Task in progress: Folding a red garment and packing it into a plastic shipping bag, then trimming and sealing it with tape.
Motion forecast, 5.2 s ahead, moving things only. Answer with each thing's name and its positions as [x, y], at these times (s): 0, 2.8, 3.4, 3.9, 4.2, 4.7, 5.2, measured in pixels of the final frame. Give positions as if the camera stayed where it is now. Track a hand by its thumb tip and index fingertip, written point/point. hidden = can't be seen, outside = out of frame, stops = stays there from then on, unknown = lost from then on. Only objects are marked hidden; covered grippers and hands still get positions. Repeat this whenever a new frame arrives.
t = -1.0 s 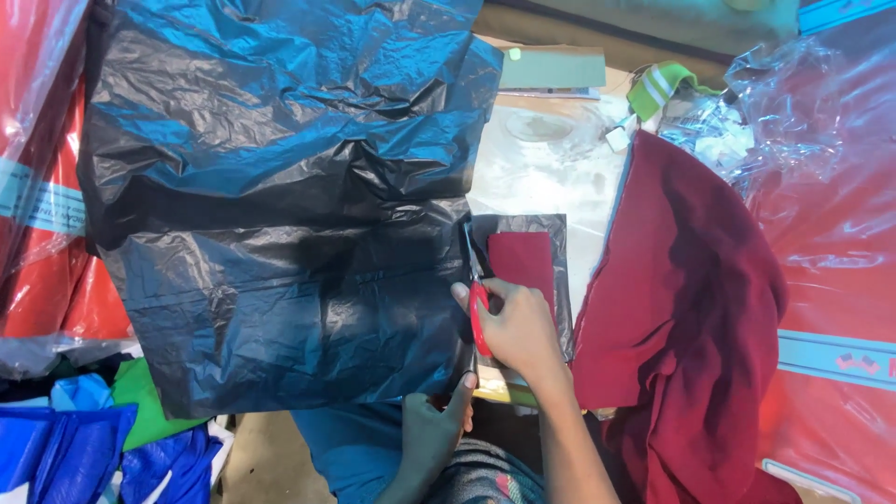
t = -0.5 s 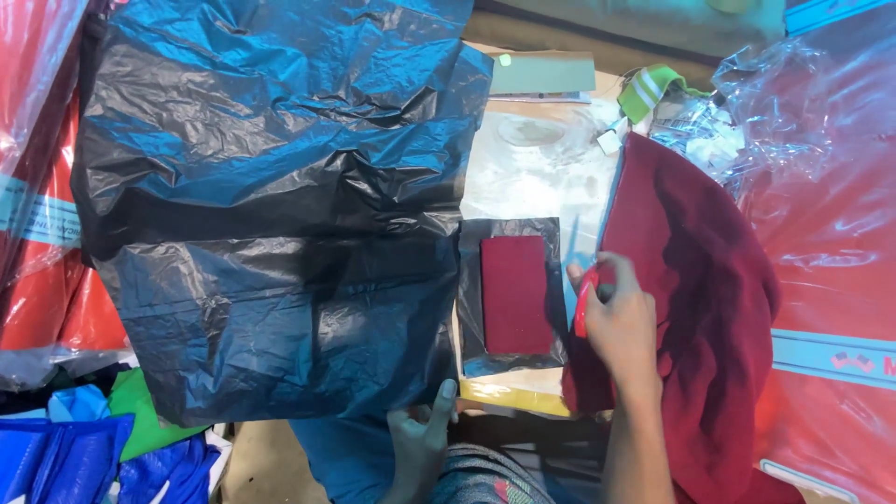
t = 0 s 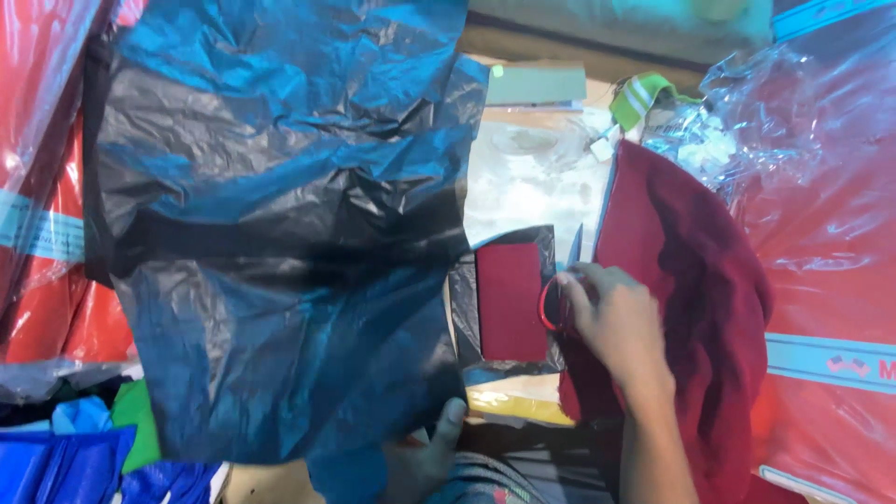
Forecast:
large black plastic sheet: [287, 224] hidden [295, 203] [307, 215] [306, 230] [432, 237] [522, 241]
red-handled scissors: [567, 280] [506, 236] [587, 270] [599, 282] [599, 282] hidden hidden
right hand: [561, 287]/[573, 276] [512, 267]/[502, 236] [589, 292]/[601, 270] [535, 269]/[531, 247] [443, 220]/[456, 218] [580, 244]/[589, 222] [655, 253]/[660, 242]

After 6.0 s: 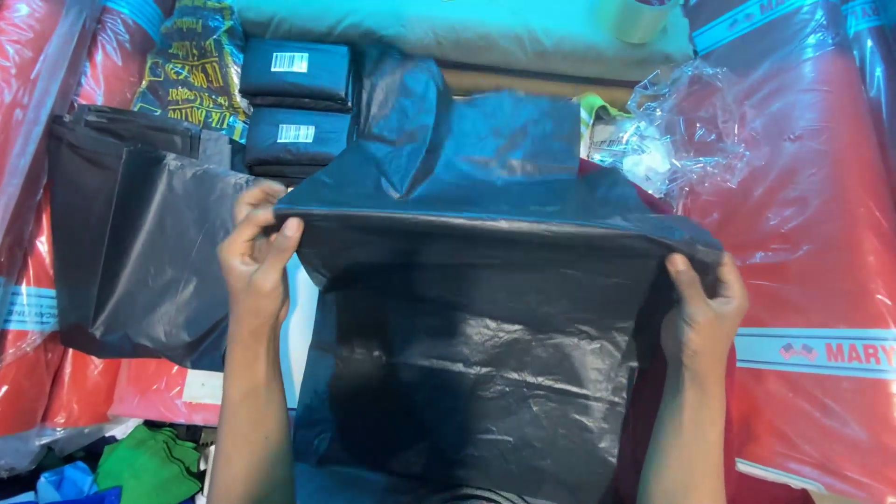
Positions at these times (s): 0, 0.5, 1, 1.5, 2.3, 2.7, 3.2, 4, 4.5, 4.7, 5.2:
large black plastic sheet: [483, 287] [490, 288] [481, 320] [455, 317] [452, 319] [470, 313] [462, 312] [494, 299] [478, 316] [466, 315] [467, 311]
left hand: [299, 232]/[302, 223] [276, 241]/[253, 179] [344, 219]/[317, 151] [324, 248]/[300, 201] [318, 265]/[312, 221] [324, 286]/[320, 229] [322, 270]/[313, 235] [303, 270]/[288, 252] [320, 214]/[307, 195] [328, 228]/[318, 219] [323, 227]/[323, 226]
right hand: [673, 264]/[693, 238] [746, 288]/[812, 241] [609, 240]/[642, 194] [595, 265]/[630, 212] [595, 280]/[596, 255] [610, 287]/[618, 261] [597, 316]/[612, 267] [661, 298]/[672, 275] [648, 252]/[673, 218] [604, 254]/[620, 234] [607, 242]/[619, 235]

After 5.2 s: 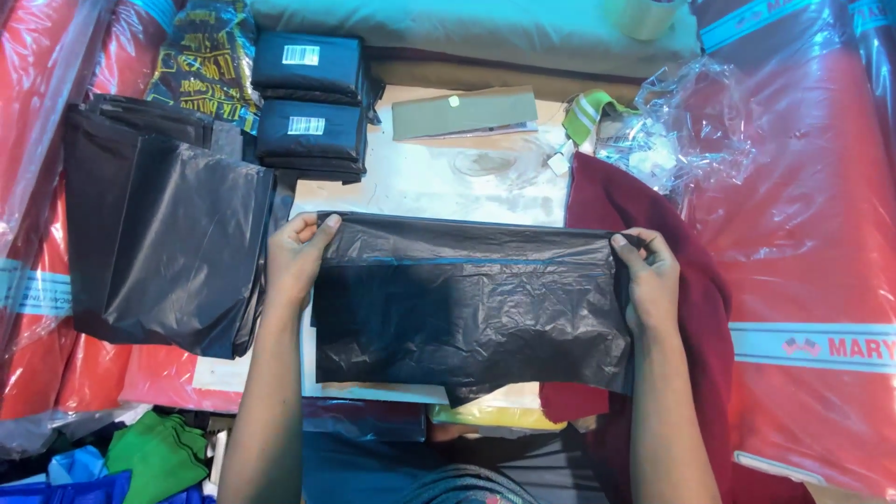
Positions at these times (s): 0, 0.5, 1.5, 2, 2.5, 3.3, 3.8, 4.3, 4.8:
large black plastic sheet: [473, 304] [473, 295] [501, 273] [498, 272] [502, 252] [504, 317] [467, 304] [308, 268] [190, 246]
left hand: [331, 220]/[331, 219] [339, 215]/[328, 203] [476, 229]/[479, 217] [441, 236]/[442, 225] [434, 237]/[444, 213] [437, 281]/[437, 240] [409, 284]/[403, 248] [267, 294]/[215, 256] [173, 293]/[135, 267]
right hand: [612, 237]/[624, 230] [596, 251]/[616, 210] [667, 255]/[727, 217] [556, 255]/[556, 237] [560, 257]/[587, 216] [564, 270]/[566, 265] [505, 290]/[525, 243] [367, 254]/[412, 165] [260, 223]/[241, 192]

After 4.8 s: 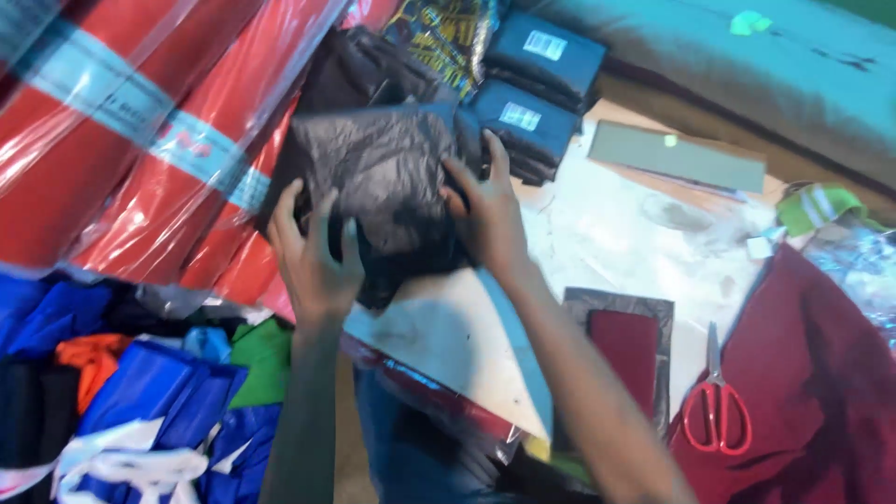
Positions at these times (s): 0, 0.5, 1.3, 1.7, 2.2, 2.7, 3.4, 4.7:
large black plastic sheet: [389, 189] [409, 233] [425, 244] stops
red-handled scissors: [715, 395] [715, 395] [715, 395] [715, 395] [732, 400] [779, 465] stops
small folded red cloth: [623, 361] [623, 361] [633, 375] [625, 369] [627, 373] [627, 373] [684, 386] [777, 409]
small black plastic bag: [619, 357] [619, 357] [617, 373] [617, 377] [619, 374] [619, 374] [619, 374] [610, 375]
left hand: [354, 222]/[338, 188] [417, 272]/[410, 243] [572, 390]/[582, 367] [577, 381]/[595, 379] [575, 372]/[597, 373] [571, 372]/[584, 354] [565, 357]/[561, 321] [631, 467]/[638, 452]
right hand: [446, 187]/[444, 153] [493, 329]/[506, 283] [612, 422]/[658, 392] [620, 405]/[652, 377] [687, 412]/[747, 394] [663, 405]/[693, 386] [683, 408]/[709, 397] [658, 414]/[683, 385]

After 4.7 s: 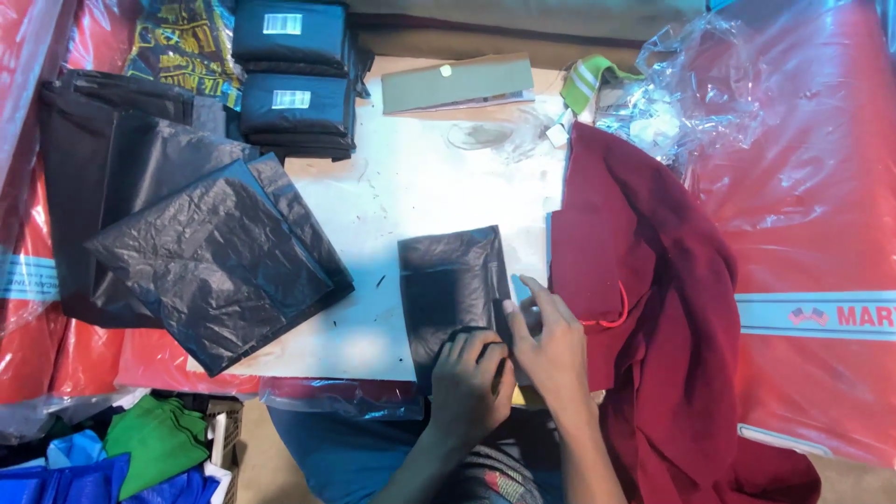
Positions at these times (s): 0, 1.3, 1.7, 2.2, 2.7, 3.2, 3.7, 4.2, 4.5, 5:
small black plastic bag: [454, 297] [465, 308] [480, 301] [467, 303] [466, 300] [465, 300] [464, 304] [465, 303] [479, 302] [475, 307]
left hand: [508, 367]/[506, 351] [416, 278]/[421, 281] [448, 302]/[422, 287] [441, 238]/[436, 233] [443, 231]/[443, 215] [451, 224]/[452, 211] [486, 239]/[487, 228] [488, 227]/[485, 230] [491, 232]/[498, 222] [493, 237]/[496, 228]
right hand: [512, 310]/[522, 276] [535, 284]/[541, 253] [514, 249]/[516, 218] [468, 304]/[473, 267] [467, 303]/[472, 265] [467, 301]/[473, 265] [463, 299]/[471, 268] [471, 301]/[476, 265] [505, 278]/[513, 237] [514, 268]/[531, 227]

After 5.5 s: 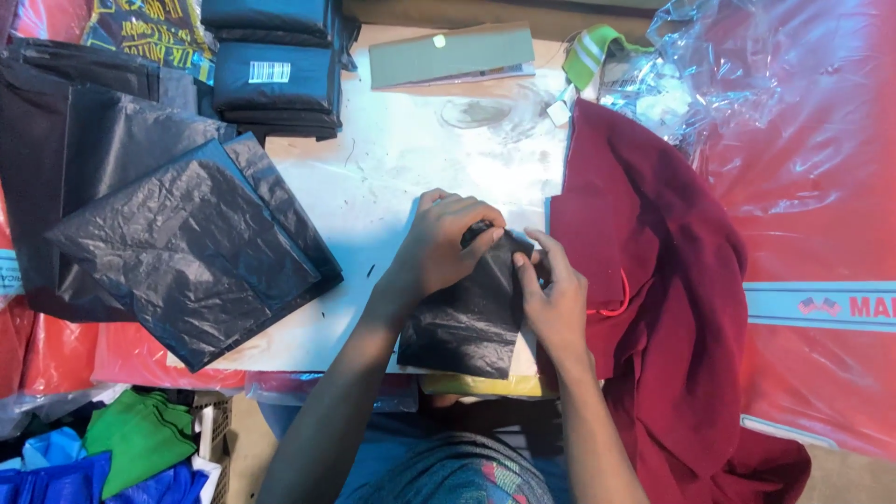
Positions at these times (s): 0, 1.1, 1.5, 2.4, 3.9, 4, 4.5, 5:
small folded red cloth: [588, 249] [585, 249] [580, 251] [457, 286] hidden hidden hidden hidden
small black plastic bag: [466, 305] [482, 274] [485, 283] [418, 268] [492, 279] [496, 277] [493, 280] [489, 275]
left hand: [502, 232]/[501, 232] [516, 307]/[507, 272] [435, 292]/[443, 274] [355, 293]/[377, 268] [502, 318]/[494, 271] [507, 320]/[499, 271] [508, 322]/[503, 275] [499, 320]/[501, 277]
right hand: [516, 261]/[527, 235] [581, 265]/[621, 241] [583, 255]/[615, 237] [462, 288]/[492, 247] [529, 288]/[531, 277] [530, 289]/[535, 274] [533, 289]/[565, 252] [472, 318]/[495, 268]

